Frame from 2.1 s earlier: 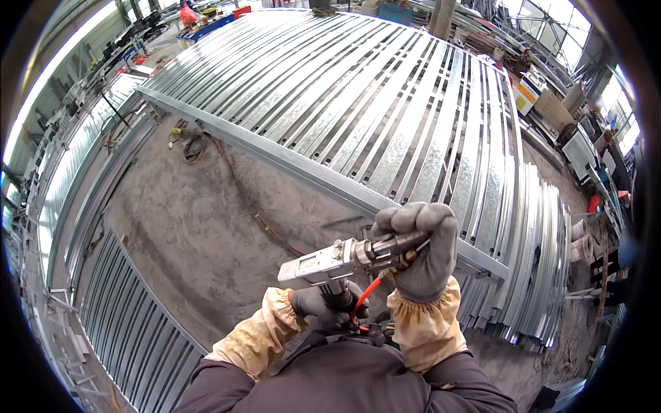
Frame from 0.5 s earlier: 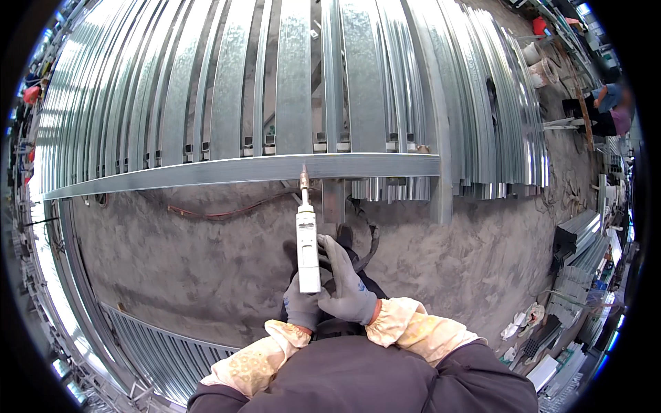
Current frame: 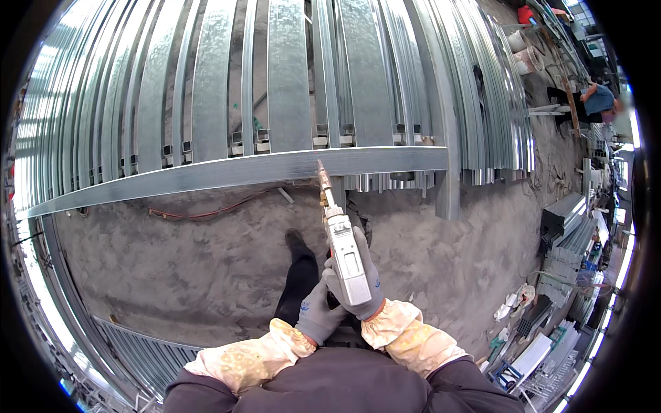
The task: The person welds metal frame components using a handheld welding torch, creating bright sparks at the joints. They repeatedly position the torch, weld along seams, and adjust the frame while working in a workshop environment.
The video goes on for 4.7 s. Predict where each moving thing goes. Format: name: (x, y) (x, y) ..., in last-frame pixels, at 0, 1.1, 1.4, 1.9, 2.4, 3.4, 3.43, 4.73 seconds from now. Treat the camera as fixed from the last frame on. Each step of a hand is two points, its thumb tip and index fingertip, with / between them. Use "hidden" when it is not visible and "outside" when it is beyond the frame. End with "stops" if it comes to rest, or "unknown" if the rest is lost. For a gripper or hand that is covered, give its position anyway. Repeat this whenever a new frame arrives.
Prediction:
silver handheld welding torch with cable: (343, 246) (393, 252) (436, 311) (440, 354) (418, 377) (370, 317) (372, 318) (334, 324)
left hand: (353, 302)/(339, 277) (358, 292)/(358, 264) (331, 261)/(339, 221) (323, 333)/(333, 295) (270, 354)/(272, 332) (303, 281)/(319, 260) (304, 282)/(320, 263) (292, 266)/(306, 276)
right hand: (331, 274)/(353, 229) (384, 286)/(398, 232) (432, 346)/(436, 269) (434, 372)/(426, 307) (422, 388)/(401, 329) (364, 343)/(355, 295) (364, 344)/(356, 297) (347, 332)/(336, 311)

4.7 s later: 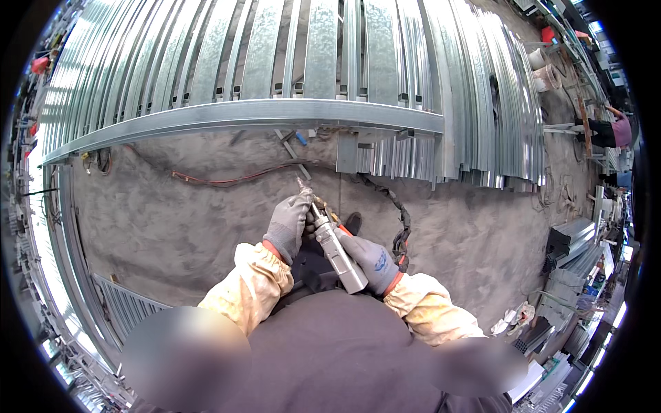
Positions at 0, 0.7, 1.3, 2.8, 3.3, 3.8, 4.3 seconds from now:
silver handheld welding torch with cable: (335, 252) (328, 241) (378, 206) (376, 195) (560, 213) hidden hidden
left hand: (306, 190)/(317, 203) (300, 178)/(302, 200) (355, 181)/(362, 186) (353, 177)/(355, 189) (309, 138)/(309, 134) (311, 119)/(296, 132) (324, 122)/(305, 133)
right hand: (345, 265)/(338, 236) (346, 249)/(328, 223) (375, 224)/(381, 192) (373, 213)/(380, 182) (544, 221)/(540, 211) unknown

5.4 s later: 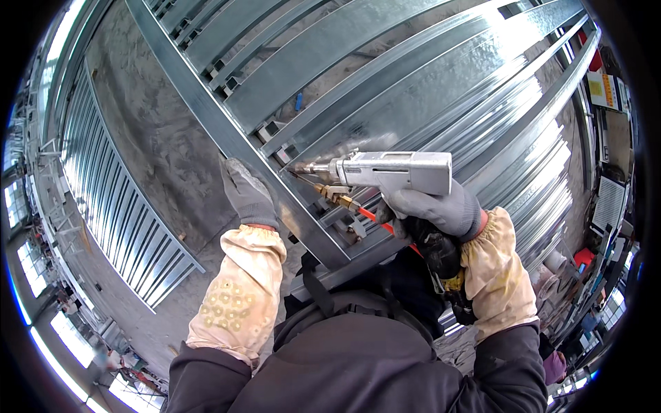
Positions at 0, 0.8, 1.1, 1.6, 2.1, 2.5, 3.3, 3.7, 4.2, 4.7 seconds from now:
silver handheld welding torch with cable: (382, 170) (374, 164) (374, 164) (375, 171) (378, 176) (380, 179) (383, 185) (385, 188) (388, 192) (390, 196)
right hand: (394, 196)/(379, 184) (388, 189)/(375, 186) (387, 187)/(375, 186) (385, 198)/(372, 192) (390, 206)/(374, 193) (387, 211)/(380, 206) (391, 216)/(383, 208) (393, 220)/(387, 215) (396, 223)/(384, 212) (400, 229)/(384, 200)

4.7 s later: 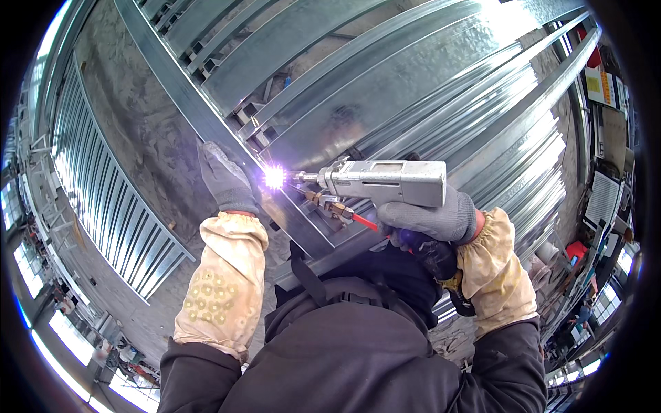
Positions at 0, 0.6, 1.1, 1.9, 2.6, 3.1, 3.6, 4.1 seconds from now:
silver handheld welding torch with cable: (376, 180) (378, 185) (381, 190) (386, 198) (432, 207) (413, 239) (402, 221) (401, 218)
left hand: (204, 147)/(214, 137) (206, 147)/(209, 137) (204, 145)/(211, 135) (203, 144)/(212, 137) (205, 137)/(199, 125) (357, 163)/(370, 100) (358, 160)/(378, 96) (357, 160)/(378, 96)
right hand: (386, 216)/(370, 184) (387, 221)/(371, 189) (389, 226)/(374, 203) (392, 231)/(382, 222) (439, 245)/(420, 210) (415, 272)/(400, 233) (408, 253)/(387, 220) (405, 249)/(387, 235)

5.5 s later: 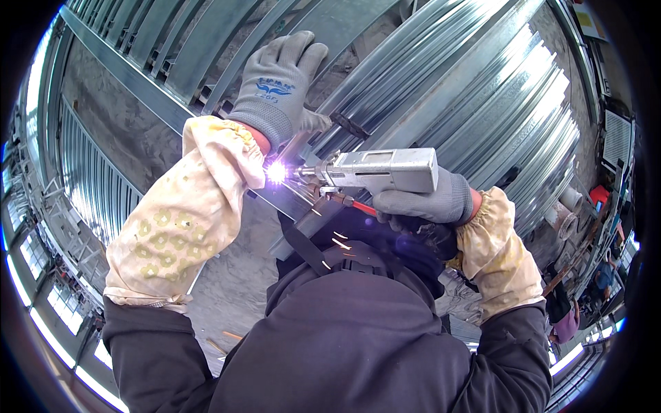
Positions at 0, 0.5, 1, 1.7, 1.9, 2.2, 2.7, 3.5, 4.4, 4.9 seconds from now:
silver handheld welding torch with cable: (372, 170) (375, 173) (378, 165) (372, 170) (380, 225) (295, 386) (243, 403) (284, 370) (199, 347) (175, 310)
left hand: (319, 118)/(321, 46) (319, 117)/(322, 46) (292, 83)/(285, 51) (300, 217)/(307, 209) (254, 223)/(279, 188) (162, 309)/(201, 276) (138, 352)/(154, 330) (235, 380)/(244, 366) (162, 348)/(168, 337) (125, 283)/(144, 250)
right hand: (377, 201)/(364, 187) (382, 207)/(363, 183) (385, 201)/(368, 173) (382, 215)/(361, 173) (380, 289)/(358, 215) (298, 412)/(292, 332) (252, 408)/(231, 370) (280, 348)/(275, 338) (195, 322)/(199, 297) (173, 303)/(171, 296)

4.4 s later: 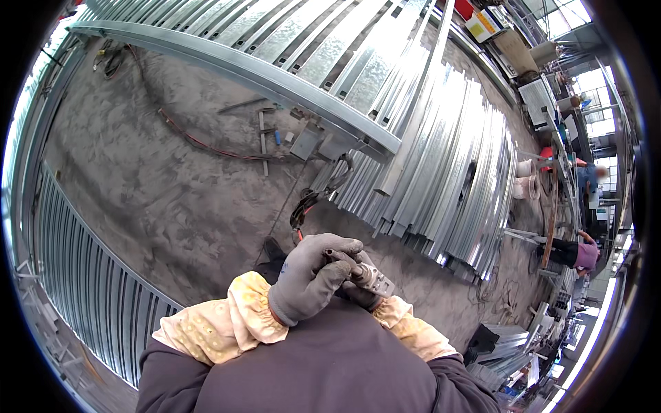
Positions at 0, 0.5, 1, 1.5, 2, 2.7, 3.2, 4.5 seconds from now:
silver handheld welding torch with cable: (372, 279) (336, 233) (376, 142) outside (255, 101) (288, 197) (284, 201) (280, 198)
left hand: (347, 267)/(353, 243) (297, 172)/(309, 155) (349, 220)/(347, 202) (234, 155)/(247, 127) (163, 156)/(169, 141) (255, 244)/(251, 227) (264, 260)/(262, 246) (252, 249)/(254, 239)
right hand: (335, 285)/(336, 247) (316, 248)/(324, 223) (367, 165)/(389, 141) (283, 226)/(283, 226) (179, 194)/(185, 183) (264, 190)/(281, 179) (270, 191)/(284, 182) (262, 189)/(279, 183)

